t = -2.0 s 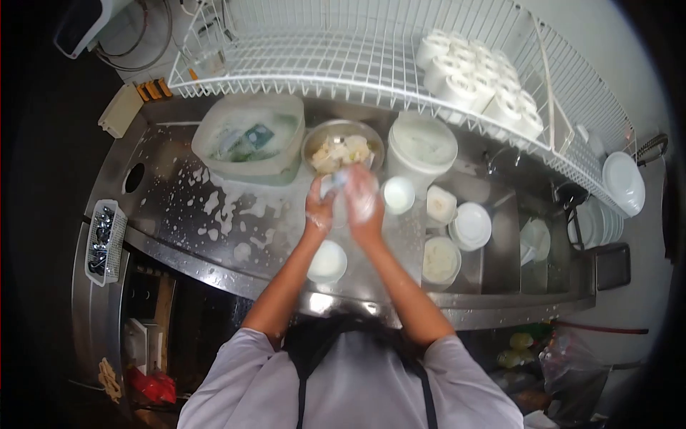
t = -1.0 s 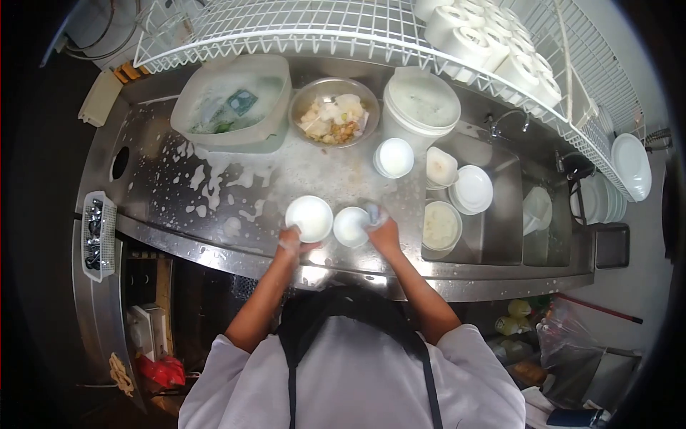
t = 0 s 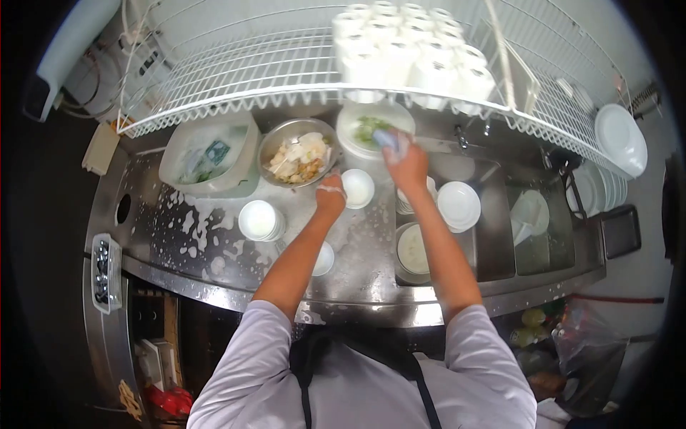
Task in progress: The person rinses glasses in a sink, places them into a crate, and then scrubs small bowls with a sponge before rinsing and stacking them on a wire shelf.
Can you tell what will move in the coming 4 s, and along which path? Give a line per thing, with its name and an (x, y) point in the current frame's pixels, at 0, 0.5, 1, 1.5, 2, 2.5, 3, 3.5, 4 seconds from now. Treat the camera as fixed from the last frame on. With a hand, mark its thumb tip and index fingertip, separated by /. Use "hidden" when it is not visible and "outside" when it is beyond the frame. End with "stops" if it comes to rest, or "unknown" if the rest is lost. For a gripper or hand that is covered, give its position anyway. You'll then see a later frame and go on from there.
blue-green sponge: (386, 139) (434, 277) (337, 236) (297, 240) (287, 243) (288, 235) (329, 258) (379, 267) (400, 275)
small white bowl: (356, 188) (359, 183) (337, 225) (302, 242) (317, 257) (296, 219) (303, 237) (316, 257) (320, 265)
left hand: (340, 186)/(337, 176) (348, 177)/(359, 163) (324, 241)/(327, 209) (293, 248)/(291, 225) (306, 244)/(311, 237) (291, 226)/(281, 209) (290, 232)/(284, 226) (310, 245)/(302, 243) (344, 180)/(341, 174)
right hand: (388, 149)/(393, 135) (439, 278)/(439, 271) (343, 246)/(342, 231) (301, 245)/(293, 232) (291, 252)/(283, 242) (293, 245)/(290, 224) (333, 242)/(334, 236) (388, 257)/(385, 255) (413, 269)/(411, 265)

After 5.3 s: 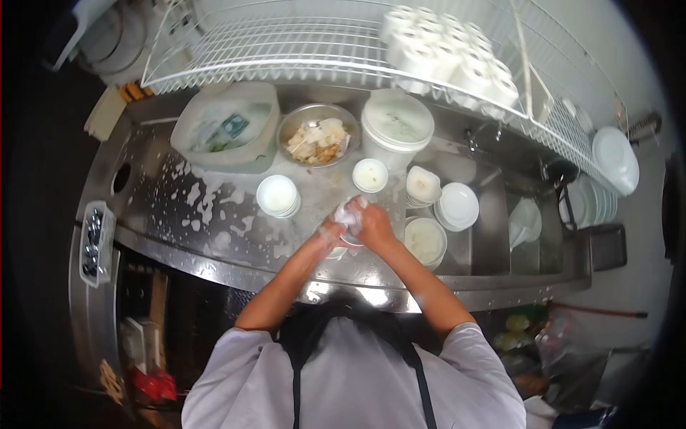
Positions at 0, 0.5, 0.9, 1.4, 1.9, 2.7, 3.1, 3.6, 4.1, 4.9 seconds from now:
blue-green sponge: (349, 217) (347, 215) (345, 217) (330, 215) (328, 194) (355, 208) (404, 122) (401, 117) (450, 224) (404, 216)
small white bowl: (353, 224) (344, 224) (343, 222) (338, 198) (343, 226) (328, 220) (330, 239) stops
left hand: (346, 234)/(353, 204) (337, 229)/(340, 205) (334, 226)/(338, 206) (320, 194)/(328, 190) (345, 214)/(345, 209) (320, 209)/(313, 196) (314, 231)/(312, 222) (344, 206)/(334, 201) (361, 166)/(361, 162) (361, 166)/(362, 162)
right hand: (355, 224)/(349, 211) (354, 228)/(343, 217) (346, 228)/(339, 213) (329, 225)/(326, 212) (345, 189)/(332, 183) (354, 199)/(349, 206) (401, 120)/(406, 116) (404, 128)/(408, 115) (449, 227)/(450, 220) (405, 218)/(405, 211)

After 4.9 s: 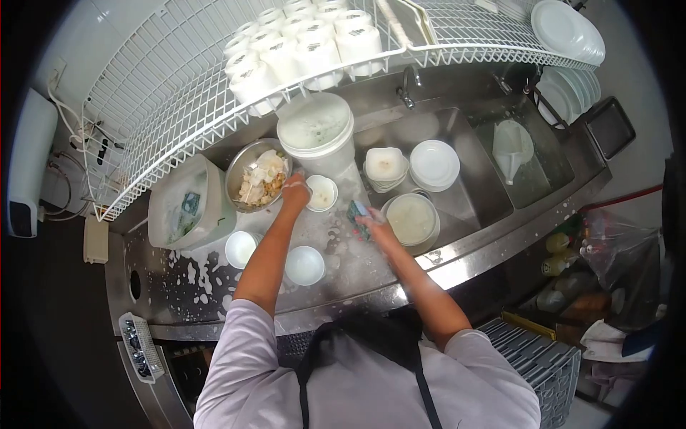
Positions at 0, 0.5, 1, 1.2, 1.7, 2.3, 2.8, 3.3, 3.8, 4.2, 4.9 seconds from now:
blue-green sponge: (359, 214) (371, 226) (282, 212) (283, 233) (267, 220) (277, 236) (272, 213) (251, 236) (250, 232) (302, 260) (367, 253)
small white bowl: (319, 193) (299, 180) (289, 229) (277, 234) (276, 239) (285, 247) (276, 240) (298, 250) (266, 238) (274, 239) (307, 268)
left hand: (303, 185)/(302, 180) (287, 193)/(286, 169) (263, 222)/(286, 209) (261, 230)/(277, 213) (250, 236)/(272, 222) (260, 236)/(279, 226) (252, 242)/(271, 225) (288, 240)/(286, 226) (259, 234)/(250, 225) (257, 235)/(253, 231) (304, 213)/(293, 213)
right hand: (359, 217)/(360, 208) (367, 235)/(372, 218) (299, 228)/(279, 213) (293, 243)/(279, 232) (271, 230)/(265, 218) (286, 245)/(279, 242) (271, 198)/(269, 195) (253, 222)/(251, 222) (254, 240)/(252, 221) (304, 248)/(304, 244) (377, 247)/(376, 242)

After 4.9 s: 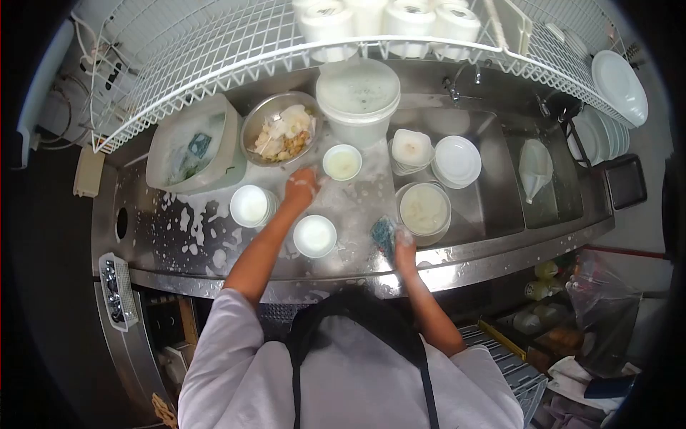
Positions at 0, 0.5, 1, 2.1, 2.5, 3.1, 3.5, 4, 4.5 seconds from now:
blue-green sponge: (384, 236) (394, 238) (401, 209) (296, 214) (286, 197) (271, 208) (319, 207) (326, 94) (326, 94)
small white bowl: (342, 162) (347, 168) (383, 173) (302, 192) (303, 218) (269, 195) (275, 198) (303, 241) (317, 238)
left hand: (326, 179)/(314, 177) (332, 166)/(330, 163) (363, 178)/(379, 153) (291, 188)/(303, 184) (303, 202)/(308, 198) (272, 192)/(262, 181) (269, 188)/(262, 180) (292, 234)/(285, 234) (306, 235)/(300, 226)
right hand: (396, 232)/(394, 227) (405, 235)/(403, 229) (398, 215)/(406, 199) (294, 223)/(283, 209) (290, 193)/(282, 184) (267, 217)/(268, 190) (315, 200)/(318, 195) (328, 195)/(335, 189) (323, 232)/(325, 232)

